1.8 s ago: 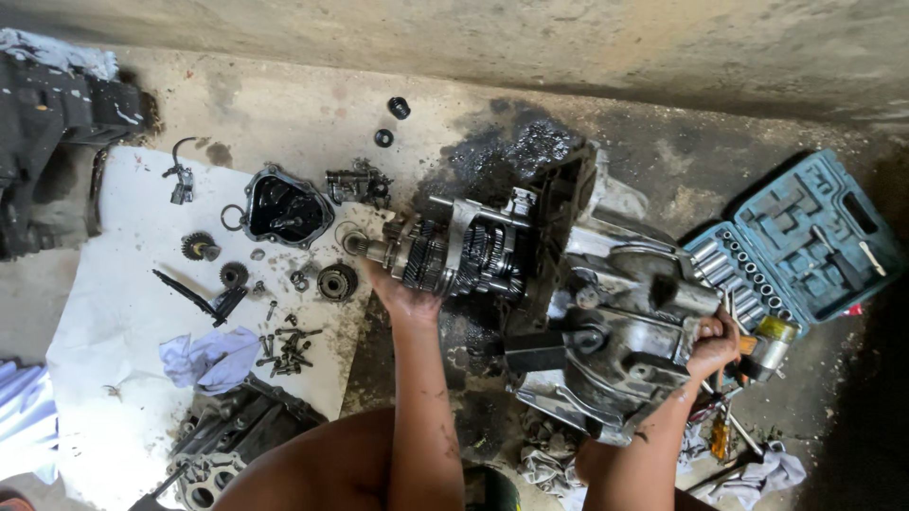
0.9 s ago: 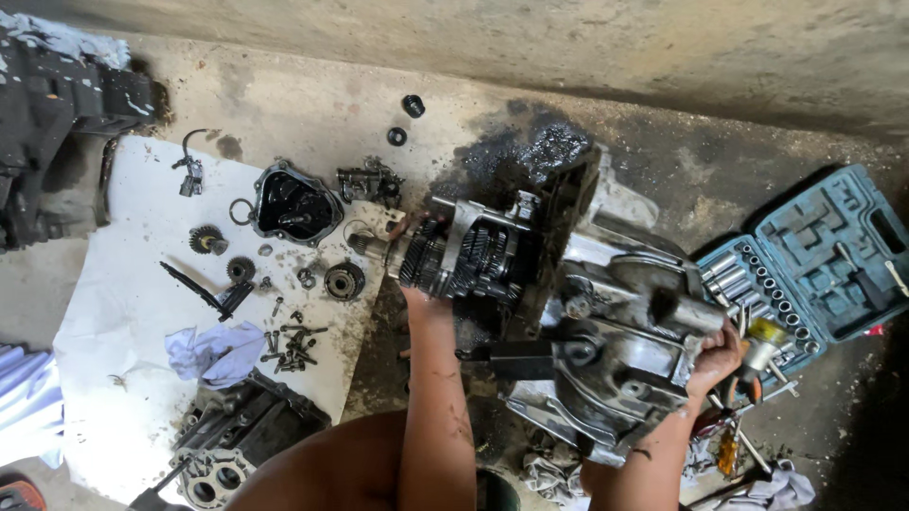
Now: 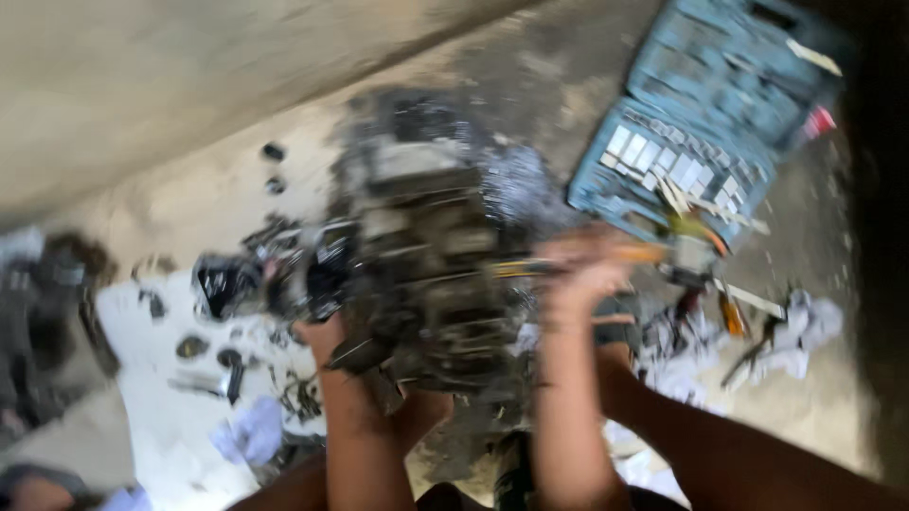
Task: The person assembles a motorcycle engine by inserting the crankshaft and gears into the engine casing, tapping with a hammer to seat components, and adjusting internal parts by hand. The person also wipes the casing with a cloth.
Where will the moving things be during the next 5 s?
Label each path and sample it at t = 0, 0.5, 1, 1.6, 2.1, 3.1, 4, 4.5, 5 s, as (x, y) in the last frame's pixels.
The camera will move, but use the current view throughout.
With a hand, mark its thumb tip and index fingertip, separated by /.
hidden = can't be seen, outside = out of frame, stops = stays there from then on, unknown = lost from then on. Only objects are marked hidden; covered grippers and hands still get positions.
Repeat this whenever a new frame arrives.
grey metal gearbox casing: (426, 277) (378, 275) (376, 279) (377, 278) (380, 280) (377, 282) (369, 283) (377, 285) (380, 290)
gear and shaft assembly: (315, 281) (282, 297) (277, 299) (282, 311) (282, 305) (281, 316) (274, 311) (282, 316) (289, 317)
orange-handled mallet: (604, 258) (587, 268) (659, 265) (593, 254) (627, 239) (627, 247) (576, 231) (677, 220) (672, 227)
left hand: (327, 268)/(313, 250) (313, 283)/(297, 266) (322, 293)/(305, 276) (346, 284)/(330, 267) (342, 287)/(325, 270) (350, 291)/(333, 275) (353, 300)/(334, 285) stops
right hand: (624, 232)/(602, 239) (619, 229)/(605, 262) (656, 239)/(634, 249) (644, 222)/(623, 252) (640, 218)/(610, 237) (612, 212)/(597, 241) (581, 196)/(568, 226) (560, 230)/(548, 232) (643, 193)/(622, 208)

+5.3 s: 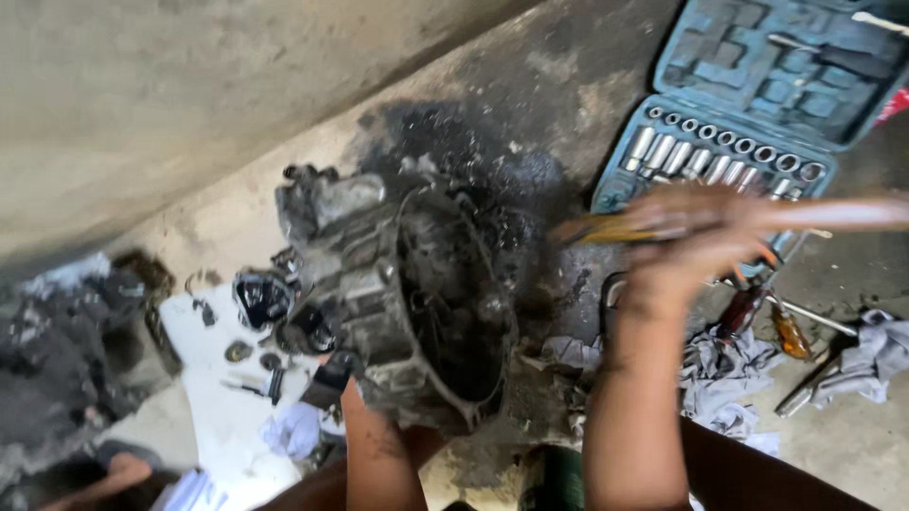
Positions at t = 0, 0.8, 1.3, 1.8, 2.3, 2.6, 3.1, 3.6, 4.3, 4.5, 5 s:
grey metal gearbox casing: (401, 295) (427, 296) (528, 239) (537, 234) (451, 257) (417, 251) (365, 253) (379, 271) (352, 267) (363, 275) (386, 250)
gear and shaft assembly: (310, 326) (329, 304) (356, 288) (349, 294) (354, 282) (328, 289) hidden hidden hidden hidden (314, 294)
orange-handled mallet: (739, 217) (617, 207) (606, 205) (595, 204) (585, 202) (555, 224) stops
ratchet wrench with extension bar: (838, 341) (838, 341) (838, 341) (838, 341) (838, 341) (838, 341) (838, 341) (848, 353) outside (865, 359) (754, 353)
pale lavender rag: (873, 358) (873, 358) (873, 358) (873, 358) (873, 358) (873, 358) (873, 358) (873, 358) (903, 389) (858, 343) (858, 343)
left hand: (373, 311)/(353, 296) (323, 299)/(303, 284) (306, 299)/(313, 271) (304, 299)/(300, 273) (313, 294)/(317, 270) (324, 306)/(328, 287) (521, 371)/(522, 360) (698, 393)/(694, 380) (569, 389)/(567, 382) (479, 385)/(478, 381) (300, 282)/(326, 263)
right hand: (558, 241)/(550, 261) (570, 217)/(586, 251) (643, 243)/(655, 264) (627, 212)/(643, 235) (581, 248)/(603, 241) (606, 199)/(627, 188) outside (812, 356)/(858, 367) outside/(904, 417) (844, 390)/(833, 389) (718, 382)/(730, 384)

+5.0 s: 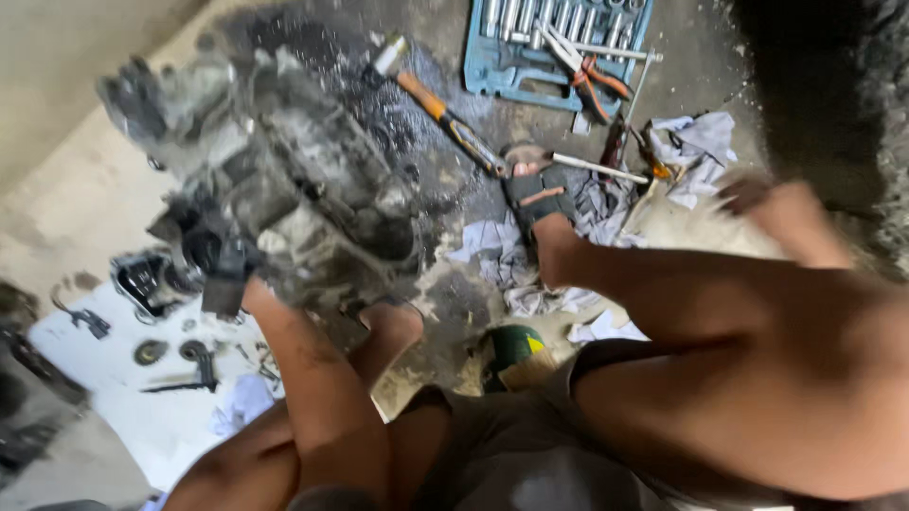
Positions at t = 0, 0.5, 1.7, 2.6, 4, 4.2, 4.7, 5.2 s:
grey metal gearbox casing: (277, 185) (322, 143) (320, 127) (342, 113) (344, 108) (339, 107) (341, 105) (348, 104)
gear and shaft assembly: (210, 248) (234, 208) (234, 200) (253, 194) (260, 193) (255, 198) (262, 192) (280, 190)
left hand: (187, 236)/(213, 214) (183, 259)/(195, 213) (166, 235)/(178, 208) (207, 238)/(200, 197) (195, 233)/(204, 187) (190, 248)/(202, 193) (198, 239)/(209, 192) (224, 258)/(221, 197)
right hand: (610, 215)/(621, 217) (373, 228)/(423, 135) (281, 74)/outside (335, 51)/outside (348, 38)/outside (347, 41)/outside (353, 39)/outside (391, 32)/outside

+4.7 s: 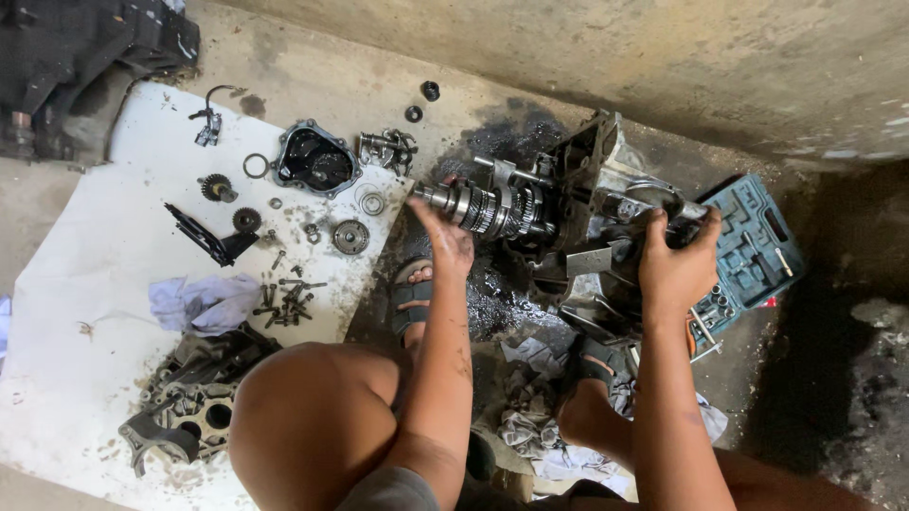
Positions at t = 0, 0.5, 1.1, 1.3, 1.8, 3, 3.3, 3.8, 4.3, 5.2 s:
grey metal gearbox casing: (614, 227) (622, 231) (619, 232) (615, 233) (602, 230) (624, 241) (603, 232) (566, 229) (526, 221) (461, 214)
gear and shaft assembly: (486, 209) (496, 218) (490, 222) (482, 218) (471, 214) (507, 226) (480, 216) (456, 201) (447, 200) (386, 191)
ratchet wrench with extension bar: hidden hidden hidden hidden hidden hidden hidden (653, 408) (653, 408) (700, 442)
left hand: (422, 189)/(450, 174) (402, 210)/(455, 184) (442, 198)/(459, 183) (441, 192)/(455, 178) (419, 192)/(419, 188) (463, 210)/(467, 204) (437, 192)/(443, 187) (401, 172)/(413, 174) (433, 224)/(396, 171) (360, 161)/(366, 153)
right hand: (659, 213)/(717, 211) (678, 229)/(728, 225) (671, 228)/(717, 224) (666, 225)/(714, 221) (646, 211)/(698, 207) (683, 236)/(722, 242) (658, 220)/(698, 219) (745, 226)/(769, 225) (733, 389)/(727, 376) (652, 431)/(664, 426)

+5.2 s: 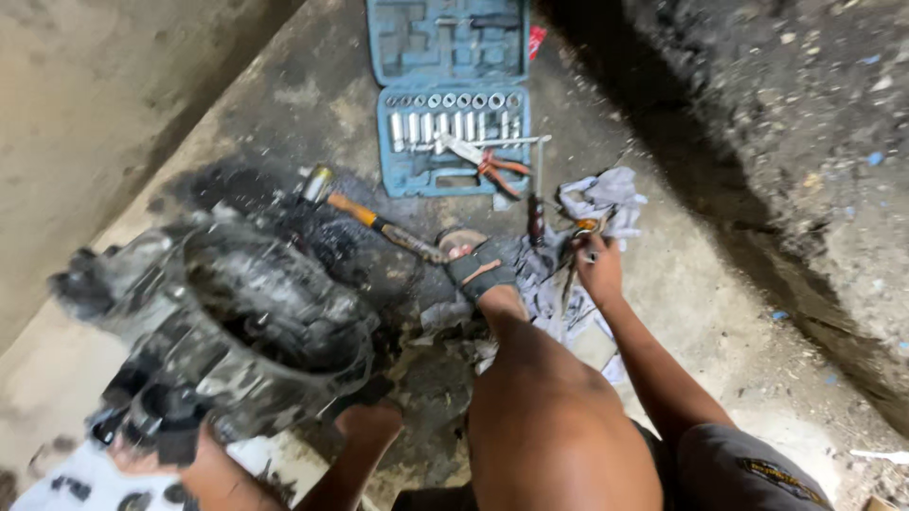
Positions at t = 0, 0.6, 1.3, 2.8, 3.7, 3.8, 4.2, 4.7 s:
grey metal gearbox casing: (241, 319) (265, 326) (264, 310) (249, 333) (259, 319) (266, 313) (266, 315) (262, 320)
gear and shaft assembly: (153, 412) (178, 410) (185, 386) (169, 418) (181, 403) (182, 404) (188, 395) (179, 407)
orange-handled mallet: (372, 220) (368, 218) (462, 107) (516, 193) (496, 199) (410, 285) (493, 214) (431, 272)
ratchet wrench with extension bar: (575, 255) (536, 240) stops
left hand: (86, 449)/(94, 424) (114, 438)/(121, 418) (120, 432)/(128, 415) (112, 453)/(117, 430) (123, 452)/(128, 435) (129, 452)/(135, 431) (127, 451)/(128, 420) (117, 449)/(116, 426)
right hand: (575, 243)/(580, 226) (394, 237)/(394, 206) (550, 210)/(556, 160) (481, 303)/(490, 266) (472, 312)/(468, 293) (434, 342)/(422, 310) (453, 335)/(464, 276) (441, 329)/(454, 272)

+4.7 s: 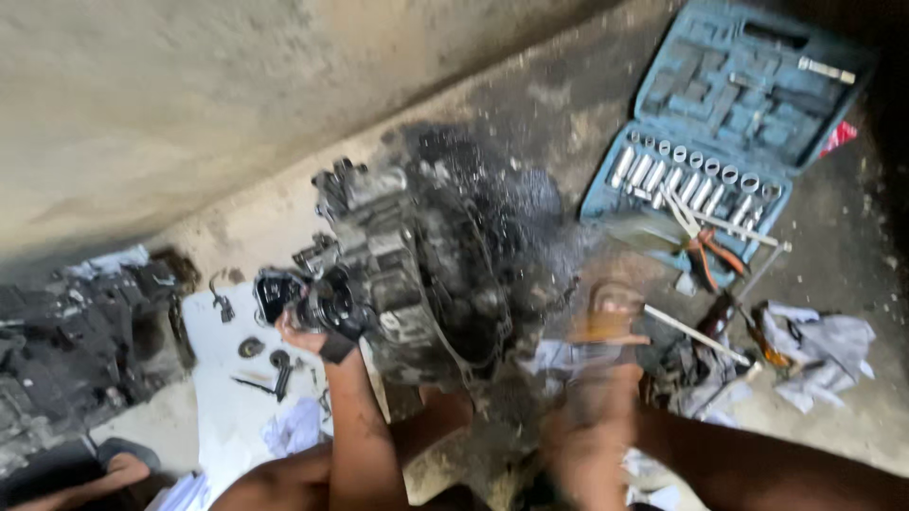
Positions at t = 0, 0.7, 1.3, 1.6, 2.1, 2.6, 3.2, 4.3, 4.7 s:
grey metal gearbox casing: (415, 273) (411, 278) (415, 278) (408, 280) (405, 281) (448, 256) (474, 262) (486, 282) (440, 263)
gear and shaft assembly: (327, 305) (318, 307) (326, 311) (322, 313) (325, 314) (360, 291) (383, 245) (404, 302) (393, 335)
orange-handled mallet: (604, 326) (610, 312) (770, 318) (566, 328) (531, 349) (555, 251) hidden hidden (549, 254)
left hand: (277, 312)/(284, 294) (272, 317)/(277, 304) (272, 319)/(278, 302) (266, 318)/(276, 301) (270, 317)/(280, 294) (302, 317)/(319, 289) (325, 239)/(335, 227) (392, 290)/(390, 289) (387, 339)/(387, 334)
right hand: (583, 384)/(624, 338) (592, 398)/(611, 350) (640, 384)/(674, 343) (588, 414)/(597, 377) (569, 422)/(572, 364) (558, 249)/(576, 230) (559, 289)/(548, 319) (603, 342)/(582, 329) (574, 221)/(575, 224)

